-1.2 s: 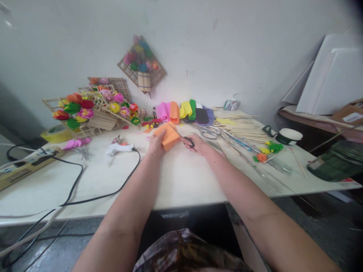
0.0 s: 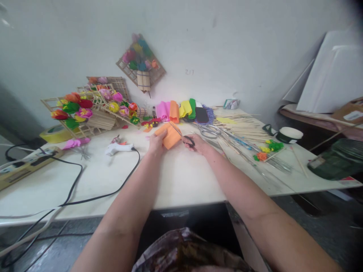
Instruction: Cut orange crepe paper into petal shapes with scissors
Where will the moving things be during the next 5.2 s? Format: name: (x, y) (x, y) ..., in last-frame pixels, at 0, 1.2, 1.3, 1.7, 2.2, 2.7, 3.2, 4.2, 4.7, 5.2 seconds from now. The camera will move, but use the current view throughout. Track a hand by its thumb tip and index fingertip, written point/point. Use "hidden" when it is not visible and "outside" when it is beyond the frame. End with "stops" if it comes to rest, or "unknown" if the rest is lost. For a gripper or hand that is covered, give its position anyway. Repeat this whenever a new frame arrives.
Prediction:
black-handled scissors: (186, 140) (185, 140) (185, 140) (186, 139) (185, 139) (186, 140) (186, 140) (186, 140) (187, 137) (191, 133)
left hand: (168, 130)/(166, 129) (167, 129)/(165, 129) (167, 129)/(166, 129) (169, 130)/(169, 129) (169, 130)/(169, 130) (167, 130)/(167, 130) (170, 131)/(170, 131) (171, 133)/(172, 133) (167, 131)/(166, 132) (170, 130)/(169, 133)
right hand: (181, 139)/(184, 142) (180, 138)/(184, 143) (181, 138)/(183, 142) (181, 137)/(185, 142) (180, 138)/(184, 142) (180, 139)/(183, 143) (181, 138)/(185, 142) (181, 138)/(184, 142) (182, 137)/(183, 139) (188, 137)/(188, 133)

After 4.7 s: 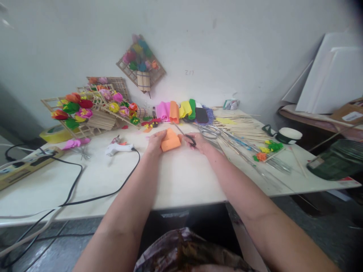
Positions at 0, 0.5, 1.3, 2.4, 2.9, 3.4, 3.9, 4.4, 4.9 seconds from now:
folded orange crepe paper: (171, 141) (172, 141) (168, 137) stops
left hand: (167, 131)/(166, 132) (170, 131)/(169, 133) (161, 127)/(161, 129) (160, 127)/(160, 129) stops
right hand: (182, 137)/(183, 140) (188, 137)/(188, 133) (189, 140)/(190, 139) (187, 139)/(189, 138) (186, 139)/(186, 138) (180, 137)/(179, 136) unknown

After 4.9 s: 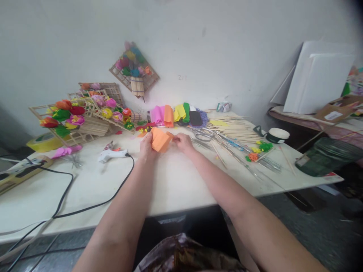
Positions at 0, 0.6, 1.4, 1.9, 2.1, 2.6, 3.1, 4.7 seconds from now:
folded orange crepe paper: (160, 140) (162, 141) (165, 141) (170, 137) (172, 138) (168, 137) (165, 136) (167, 140)
orange crepe paper offcut: (171, 136) (205, 124) (242, 145) stops
left hand: (152, 132)/(153, 133) (155, 132)/(155, 133) (158, 130)/(158, 131) (156, 128)/(165, 134) (168, 136)/(169, 137) (163, 134)/(161, 137) (161, 134)/(158, 137) unknown
right hand: (175, 140)/(170, 140) (213, 124)/(210, 125) (182, 129)/(181, 137) (172, 134)/(174, 139) (174, 132)/(176, 139) (181, 137)/(180, 136) (183, 144)/(180, 141) (176, 140)/(174, 133)

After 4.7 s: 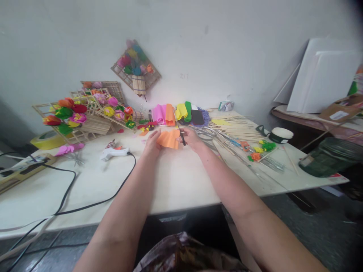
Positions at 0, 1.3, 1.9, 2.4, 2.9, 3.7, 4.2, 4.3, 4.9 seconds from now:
folded orange crepe paper: (169, 139) (171, 139) (171, 139) (169, 136) (158, 130) (152, 129) stops
black-handled scissors: (181, 134) (183, 134) (182, 134) (180, 133) (180, 138) (176, 142) stops
right hand: (177, 138)/(176, 132) (179, 137)/(179, 131) (179, 138)/(178, 131) (176, 138)/(177, 132) (173, 136)/(174, 140) (171, 144)/(173, 147) stops

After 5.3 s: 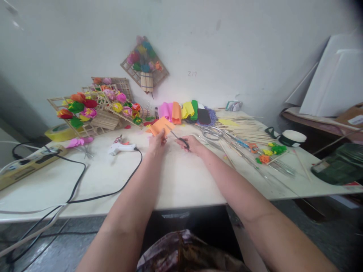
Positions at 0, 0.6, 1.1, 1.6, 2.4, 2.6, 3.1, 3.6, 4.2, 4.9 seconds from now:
folded orange crepe paper: (162, 126) (162, 127) (164, 127) (164, 127) (164, 130) (165, 131) stops

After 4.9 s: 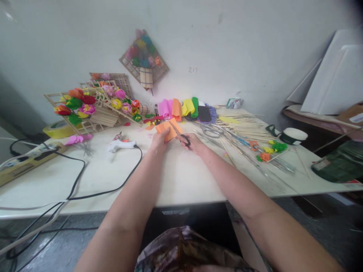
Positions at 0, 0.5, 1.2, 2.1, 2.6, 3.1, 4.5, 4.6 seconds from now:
black-handled scissors: (181, 137) (182, 137) (182, 136) (182, 136) (182, 136) (183, 136) (186, 131) (187, 130)
orange crepe paper strip: (177, 126) (178, 127) (179, 127) (180, 129) (181, 130) (182, 131) (182, 137) (183, 137)
left hand: (170, 128)/(168, 126) (170, 128)/(168, 126) (172, 129)/(170, 127) (172, 130)/(171, 128) (171, 131)/(170, 128) (172, 131)/(172, 128) (176, 130)/(175, 128) (177, 131)/(176, 129)
right hand: (176, 136)/(177, 140) (176, 135)/(178, 140) (177, 134)/(180, 139) (177, 135)/(178, 136) (177, 135)/(178, 137) (178, 133)/(180, 138) (179, 135)/(182, 129) (180, 135)/(183, 128)

